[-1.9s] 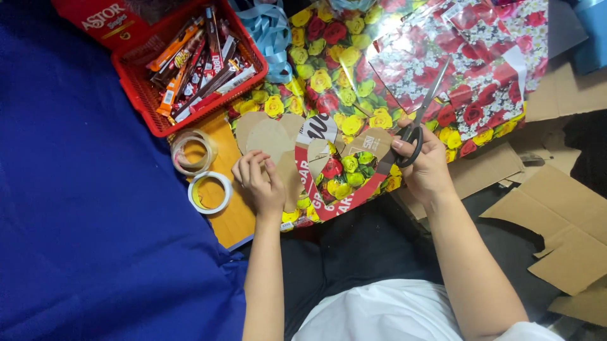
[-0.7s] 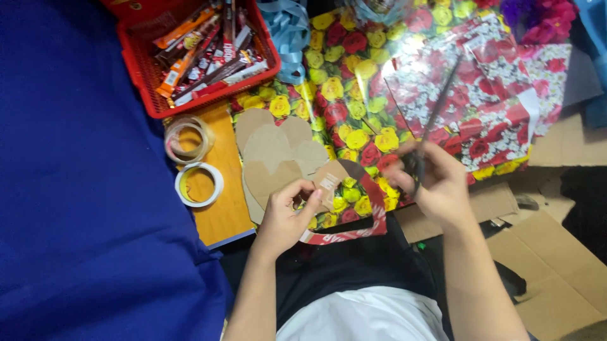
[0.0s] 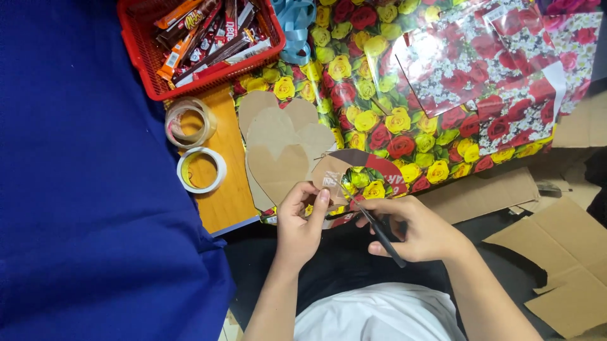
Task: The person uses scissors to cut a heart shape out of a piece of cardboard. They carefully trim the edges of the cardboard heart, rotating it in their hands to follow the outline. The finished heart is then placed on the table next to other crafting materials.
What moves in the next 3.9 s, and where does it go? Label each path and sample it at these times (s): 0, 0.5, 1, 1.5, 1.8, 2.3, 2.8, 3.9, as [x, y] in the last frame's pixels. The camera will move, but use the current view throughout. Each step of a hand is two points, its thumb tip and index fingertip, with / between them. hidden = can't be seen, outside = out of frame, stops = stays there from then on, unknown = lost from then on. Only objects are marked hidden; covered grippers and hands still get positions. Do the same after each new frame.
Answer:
black-handled scissors: [371, 220] [373, 225] [372, 229] [364, 226] [362, 224] [372, 234] [374, 232] [364, 229]
hollow cardboard heart with red print: [351, 185] [357, 191] [357, 193] [352, 191] [351, 191] [346, 207] [349, 208] [342, 205]
left hand: [325, 193]/[327, 197] [333, 197]/[332, 201] [332, 198]/[333, 203] [325, 197]/[327, 203] [324, 196]/[326, 202] [331, 215]/[332, 226] [334, 211]/[336, 231] [334, 207]/[342, 226]
right hand: [367, 251]/[355, 208] [381, 256]/[353, 220] [375, 262]/[348, 223] [367, 256]/[346, 216] [362, 252]/[344, 213] [381, 262]/[351, 239] [383, 258]/[358, 241] [364, 257]/[346, 238]

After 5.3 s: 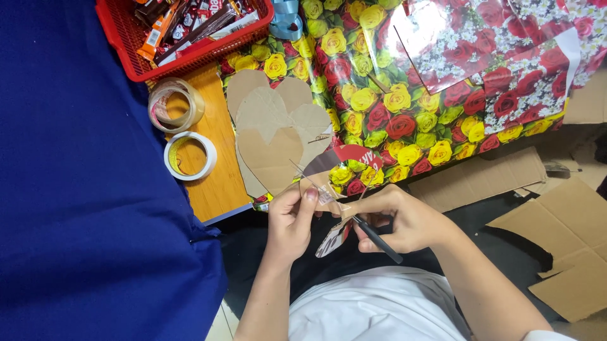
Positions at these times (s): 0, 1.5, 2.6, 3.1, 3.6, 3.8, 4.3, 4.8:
black-handled scissors: [356, 219] [355, 225] [362, 232] [361, 237] [361, 239] [362, 238] [364, 238] [359, 211]
hollow cardboard heart with red print: [336, 189] [341, 182] [340, 188] [332, 194] [330, 194] [330, 195] [330, 191] [319, 174]
left hand: [312, 188]/[319, 212] [323, 195]/[341, 196] [312, 201]/[324, 204] [318, 200]/[320, 222] [316, 203]/[316, 226] [316, 202]/[315, 224] [319, 202]/[324, 223] [303, 197]/[307, 212]
right hand: [357, 247]/[334, 222] [344, 250]/[336, 220] [352, 259]/[339, 228] [354, 264]/[338, 233] [351, 266]/[342, 238] [352, 260]/[350, 240] [351, 260]/[340, 236] [365, 243]/[349, 200]

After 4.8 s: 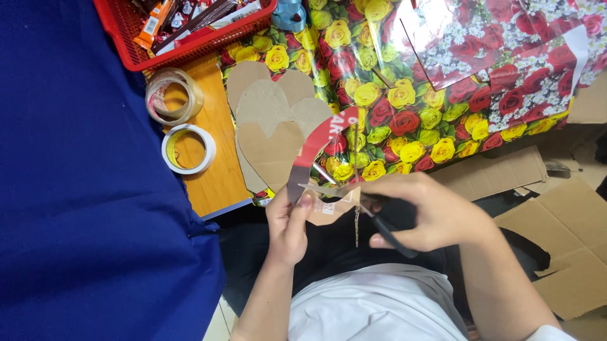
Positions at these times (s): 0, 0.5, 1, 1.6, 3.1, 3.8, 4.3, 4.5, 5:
black-handled scissors: [365, 208] [404, 165] [384, 152] [368, 159] [433, 118] [443, 120] [408, 131] [401, 151] [424, 127]
hollow cardboard heart with red print: [324, 170] [303, 159] [343, 182] [345, 179] [352, 170] [351, 175] [362, 188] [362, 185] [338, 181]
left hand: [307, 193]/[311, 209] [288, 184]/[290, 166] [338, 195]/[339, 186] [338, 188]/[343, 186] [297, 178]/[317, 169] [307, 178]/[317, 170] [341, 180]/[345, 188] [346, 180]/[340, 201] [328, 181]/[322, 168]
right hand: [371, 242]/[355, 198] [426, 187]/[409, 167] [348, 208]/[357, 167] [343, 193]/[350, 164] [388, 143]/[403, 119] [393, 139]/[417, 119] [372, 152]/[381, 136] [352, 172]/[378, 141] [381, 158]/[387, 135]

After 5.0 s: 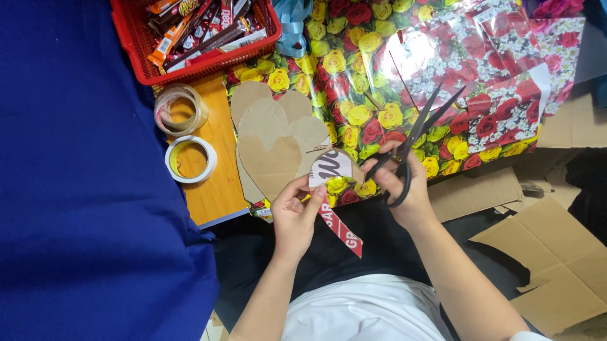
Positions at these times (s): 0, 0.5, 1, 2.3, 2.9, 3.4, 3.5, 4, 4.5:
black-handled scissors: [410, 142] [382, 155] [394, 151] [386, 154] [403, 139] [395, 148] [390, 147] [379, 157] [342, 195]
hollow cardboard heart with red print: [334, 189] [325, 204] [329, 205] [319, 199] [308, 188] [326, 190] [326, 196] [337, 217] [352, 241]
left hand: [324, 188]/[319, 177] [311, 185]/[324, 194] [316, 187]/[331, 198] [306, 187]/[325, 203] [296, 187]/[302, 166] [338, 213]/[341, 192] [324, 205]/[315, 191] [317, 195]/[325, 207] [338, 236]/[332, 253]
right hand: [373, 168]/[378, 150] [345, 195]/[356, 170] [350, 183]/[366, 164] [346, 191]/[360, 171] [371, 160]/[377, 151] [357, 180]/[368, 161] [353, 185]/[366, 163] [349, 202]/[356, 175] [346, 227]/[334, 204]

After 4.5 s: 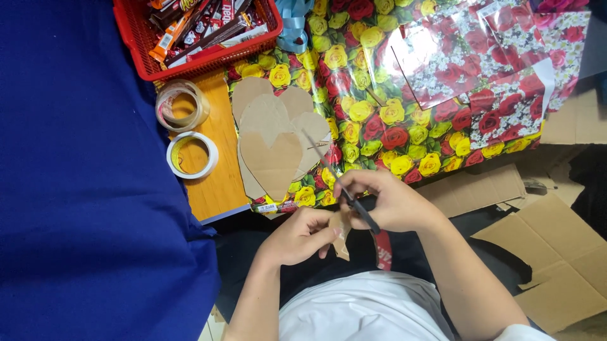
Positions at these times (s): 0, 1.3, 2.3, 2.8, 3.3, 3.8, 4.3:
black-handled scissors: [343, 189] [370, 225] [348, 222] [344, 226] [340, 226] [338, 223] [338, 214]
hollow cardboard heart with red print: [353, 235] [323, 177] [334, 180] [335, 182] [335, 180] [335, 177] [336, 169]
left hand: [339, 231]/[333, 247] [288, 200]/[299, 214] [307, 204]/[312, 218] [302, 210]/[312, 218] [301, 208]/[312, 224] [302, 209]/[313, 222] [306, 197]/[317, 204]
right hand: [347, 221]/[335, 198] [369, 249]/[347, 226] [365, 265]/[331, 214] [353, 264]/[328, 218] [349, 263]/[324, 215] [344, 258]/[324, 214] [341, 248]/[320, 206]

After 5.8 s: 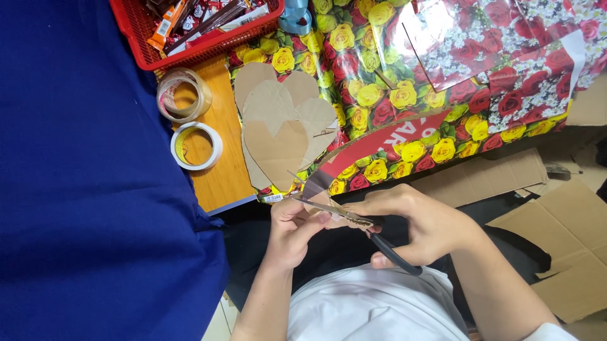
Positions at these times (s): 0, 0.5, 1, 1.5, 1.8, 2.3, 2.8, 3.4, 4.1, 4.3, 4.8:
black-handled scissors: [360, 224] [360, 219] [359, 217] [355, 211] [354, 208] [404, 152] [400, 138] [395, 145] [414, 140] [446, 126] [444, 124]
hollow cardboard heart with red print: [351, 161] [349, 144] [343, 142] [339, 138] [336, 135] [298, 133] [337, 147] [328, 155] [346, 154] [342, 124] [340, 125]
left hand: [330, 211]/[331, 216] [331, 208]/[340, 201] [333, 209]/[341, 198] [332, 206]/[339, 194] [331, 197]/[338, 183] [308, 182]/[311, 177] [337, 194]/[336, 178] [336, 194]/[333, 177] [335, 199]/[336, 183] [294, 174]/[311, 157] [309, 178]/[309, 162]
right hand: [370, 266]/[332, 213] [364, 263]/[333, 212] [364, 259]/[337, 206] [361, 251]/[336, 203] [352, 243]/[339, 213] [382, 191]/[381, 155] [360, 175]/[370, 150] [356, 170]/[370, 143] [368, 184]/[375, 145] [398, 154]/[411, 128] [399, 154]/[411, 131]

